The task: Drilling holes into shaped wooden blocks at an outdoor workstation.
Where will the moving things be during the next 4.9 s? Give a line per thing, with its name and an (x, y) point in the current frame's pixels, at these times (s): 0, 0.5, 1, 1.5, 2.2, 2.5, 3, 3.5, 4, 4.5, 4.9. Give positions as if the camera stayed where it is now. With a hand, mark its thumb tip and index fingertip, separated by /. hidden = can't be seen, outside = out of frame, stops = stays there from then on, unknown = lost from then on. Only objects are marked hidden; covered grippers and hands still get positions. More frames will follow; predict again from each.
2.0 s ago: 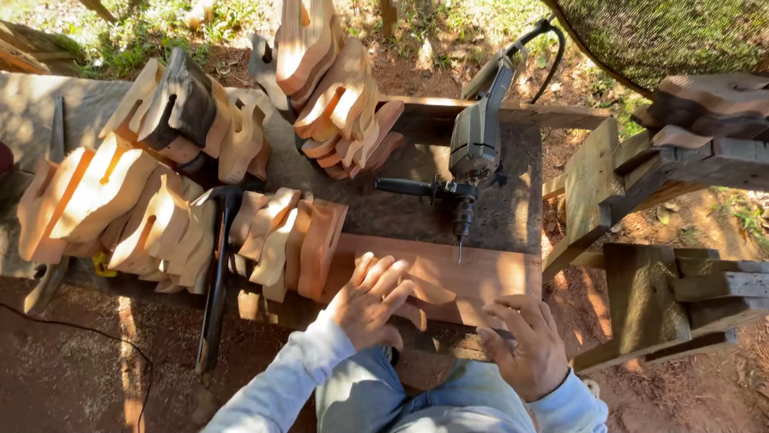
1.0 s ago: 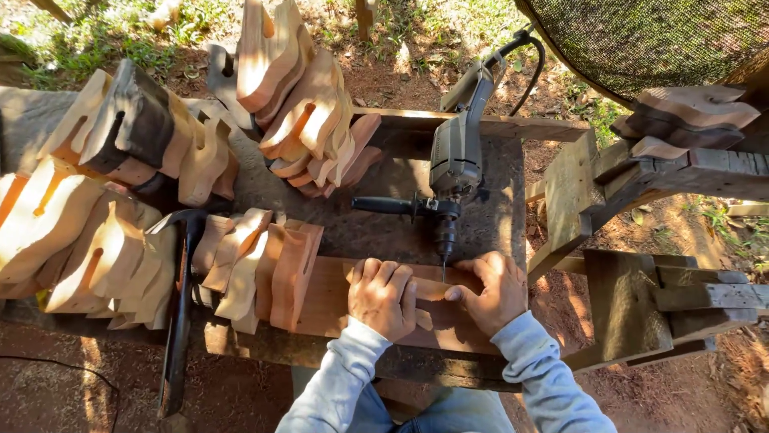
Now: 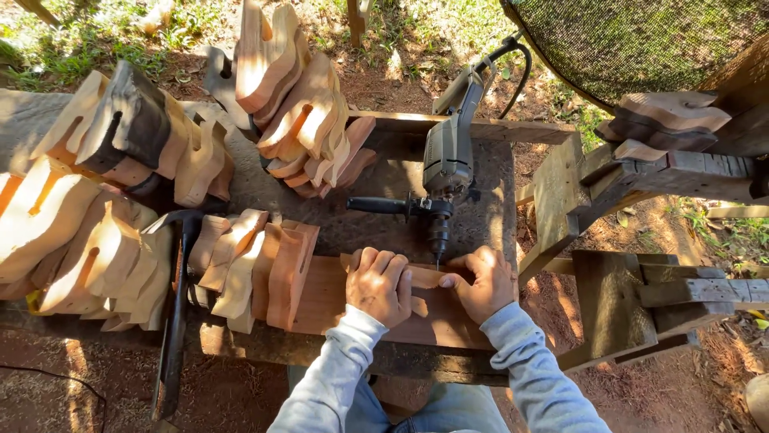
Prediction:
tan slotted wooden block: (401, 280) (399, 296) (400, 277) (401, 267) (393, 357) (417, 371) (417, 398) (414, 395) (400, 367) (397, 294) (401, 284)
left hand: (410, 269)/(406, 262) (408, 288)/(403, 282) (406, 268)/(402, 259) (406, 258)/(402, 250) (378, 358)/(383, 360) (392, 360)/(403, 379) (389, 368)/(434, 387) (381, 365)/(425, 371) (393, 378)/(405, 331) (417, 329)/(398, 277) (416, 306)/(399, 268)
right hand: (438, 279)/(452, 265) (432, 307)/(448, 262) (437, 278)/(451, 265) (440, 266)/(453, 268) (455, 351)/(452, 326) (447, 356)/(441, 353) (441, 404)/(429, 361) (434, 415)/(425, 361) (432, 385)/(425, 343) (448, 309)/(470, 259) (435, 303)/(455, 253)

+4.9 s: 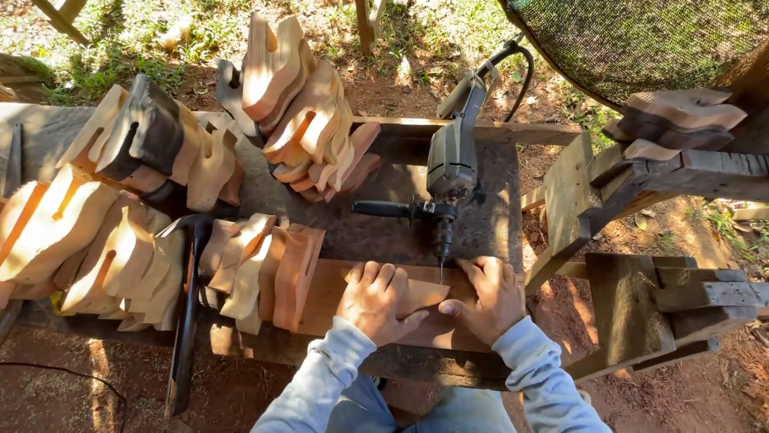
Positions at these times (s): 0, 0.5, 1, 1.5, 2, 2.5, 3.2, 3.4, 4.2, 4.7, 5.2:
tan slotted wooden block: (404, 293) (400, 293) (402, 290) (402, 285) (404, 291) (400, 283) (405, 268) (399, 273) (100, 237) (91, 250) (91, 250)
reddish slotted wooden block: (298, 277) (298, 277) (298, 277) (298, 277) (298, 277) (298, 277) (298, 277) (298, 277) (298, 277) (286, 256) (332, 284)
left hand: (419, 315)/(401, 278) (419, 310)/(398, 278) (420, 309)/(399, 270) (421, 302)/(400, 266) (419, 310)/(399, 272) (418, 302)/(400, 263) (422, 289)/(405, 251) (415, 298)/(402, 256) (161, 238)/(77, 213) (303, 256)/(279, 227) (332, 296)/(308, 300)
right hand: (438, 313)/(459, 262) (436, 303)/(456, 269) (437, 294)/(455, 272) (436, 290)/(455, 273) (436, 300)/(454, 272) (437, 289)/(455, 270) (442, 272)/(455, 267) (466, 259)/(459, 255) (457, 308)/(469, 253) (449, 309)/(459, 254) (443, 331)/(453, 259)

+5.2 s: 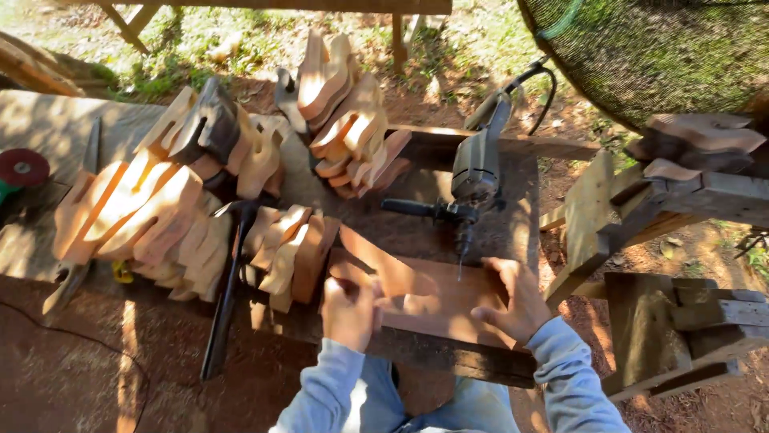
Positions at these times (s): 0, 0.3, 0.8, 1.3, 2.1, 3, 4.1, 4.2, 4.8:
reddish slotted wooden block: (375, 267) (408, 281) (440, 285) (435, 285) (437, 280) (435, 284) (436, 270) (436, 272) (432, 284)
left hand: (373, 280)/(349, 284) (432, 318)/(406, 250) (454, 309)/(429, 265) (452, 299)/(427, 265) (437, 272)/(428, 263) (434, 277)/(426, 267) (435, 262)/(428, 252) (434, 263)/(429, 254) (431, 278)/(426, 267)
right hand: (473, 322)/(486, 258) (479, 326)/(493, 256) (474, 307)/(489, 266) (466, 299)/(487, 269) (467, 291)/(486, 274) (463, 299)/(485, 271) (471, 284)/(488, 274) (472, 285)/(488, 275) (464, 305)/(485, 270)

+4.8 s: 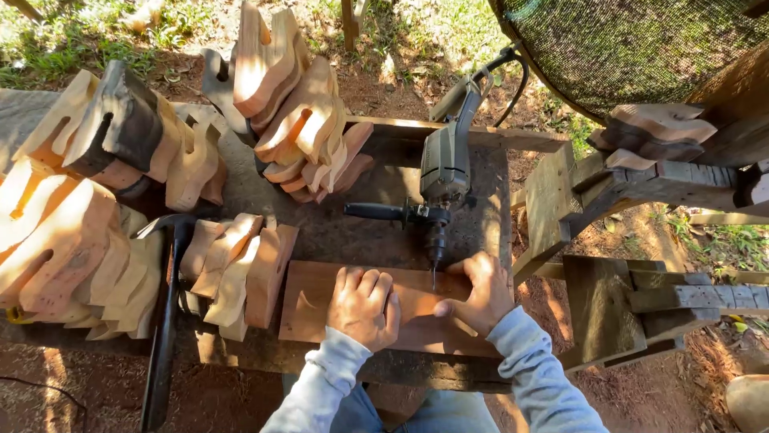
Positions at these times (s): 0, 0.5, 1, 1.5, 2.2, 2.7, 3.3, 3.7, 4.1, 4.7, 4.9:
reddish slotted wooden block: (399, 301) (399, 278) (397, 342) (414, 388) (416, 328) (405, 302) (401, 297) (404, 293) (401, 290) (397, 301) (397, 290)
left hand: (397, 294)/(390, 281) (397, 270)/(390, 257) (380, 330)/(383, 332) (384, 351)/(385, 386) (406, 327)/(402, 294) (409, 291)/(401, 280) (405, 291)/(401, 281) (403, 289)/(403, 276) (403, 283)/(402, 272) (401, 283)/(397, 288) (402, 272)/(399, 277)
right hand: (431, 315)/(449, 272) (435, 284)/(452, 279) (482, 292)/(484, 270) (471, 333)/(457, 325) (437, 348)/(468, 282) (446, 291)/(452, 263) (435, 294)/(448, 270) (436, 289)/(448, 273) (437, 286)/(449, 273) (429, 302)/(445, 267) (433, 287)/(447, 270)

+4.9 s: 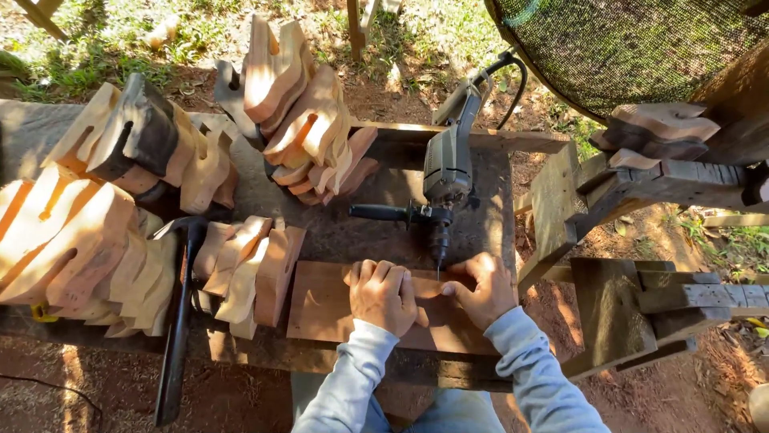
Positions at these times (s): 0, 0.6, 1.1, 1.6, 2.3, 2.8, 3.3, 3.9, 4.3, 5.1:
reddish slotted wooden block: (404, 290) (404, 284) (402, 300) (401, 274) (243, 371) (53, 210) (44, 245) stops
brown slotted wooden block: (279, 275) (279, 275) (279, 275) (279, 275) (279, 275) (279, 275) (282, 233) (389, 289) (403, 288) (400, 288)
left hand: (408, 273)/(406, 277) (406, 266)/(406, 270) (408, 282)/(405, 283) (406, 257)/(407, 260) (190, 366)/(239, 325) (146, 199)/(44, 184) (270, 225)/(250, 215) (399, 296)/(395, 262) (410, 283)/(404, 274) (403, 276)/(398, 272)
right hand: (440, 288)/(453, 270) (443, 281)/(453, 276) (437, 304)/(451, 264) (440, 276)/(451, 271) (480, 257)/(480, 242) (474, 258)/(477, 242) (463, 265)/(463, 250) (457, 268)/(458, 249) (449, 287)/(452, 264) (429, 295)/(447, 268)

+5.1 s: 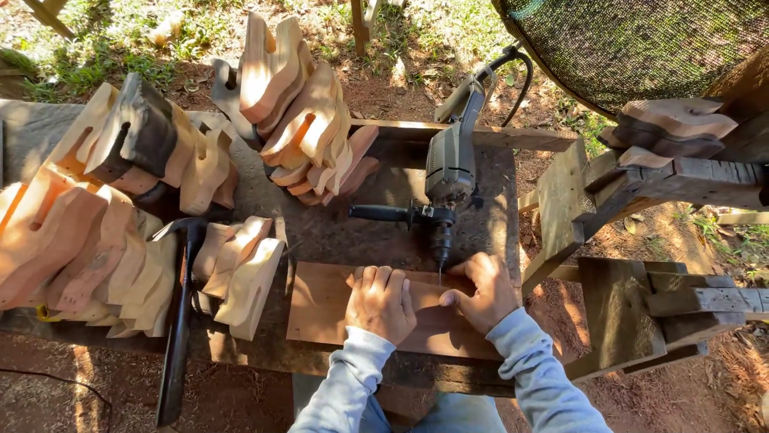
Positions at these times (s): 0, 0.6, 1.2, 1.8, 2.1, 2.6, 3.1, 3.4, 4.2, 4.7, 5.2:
brown slotted wooden block: (405, 293) (404, 295) (404, 290) (402, 286) (402, 296) (401, 283) (402, 280) (403, 288) (403, 277) stops
left hand: (408, 282)/(402, 277) (412, 287)/(405, 281) (406, 271)/(401, 276) (419, 282)/(404, 273) (412, 290)/(403, 285) (412, 273)/(404, 273) (410, 268)/(403, 269) (413, 282)/(406, 276) (408, 266)/(404, 266) stops
right hand: (434, 301)/(453, 273) (437, 307)/(453, 273) (435, 295)/(452, 275) (437, 292)/(451, 274) (432, 307)/(450, 269) (435, 287)/(452, 273) (437, 284)/(451, 273) (434, 299)/(451, 272) (440, 282)/(454, 274) stops

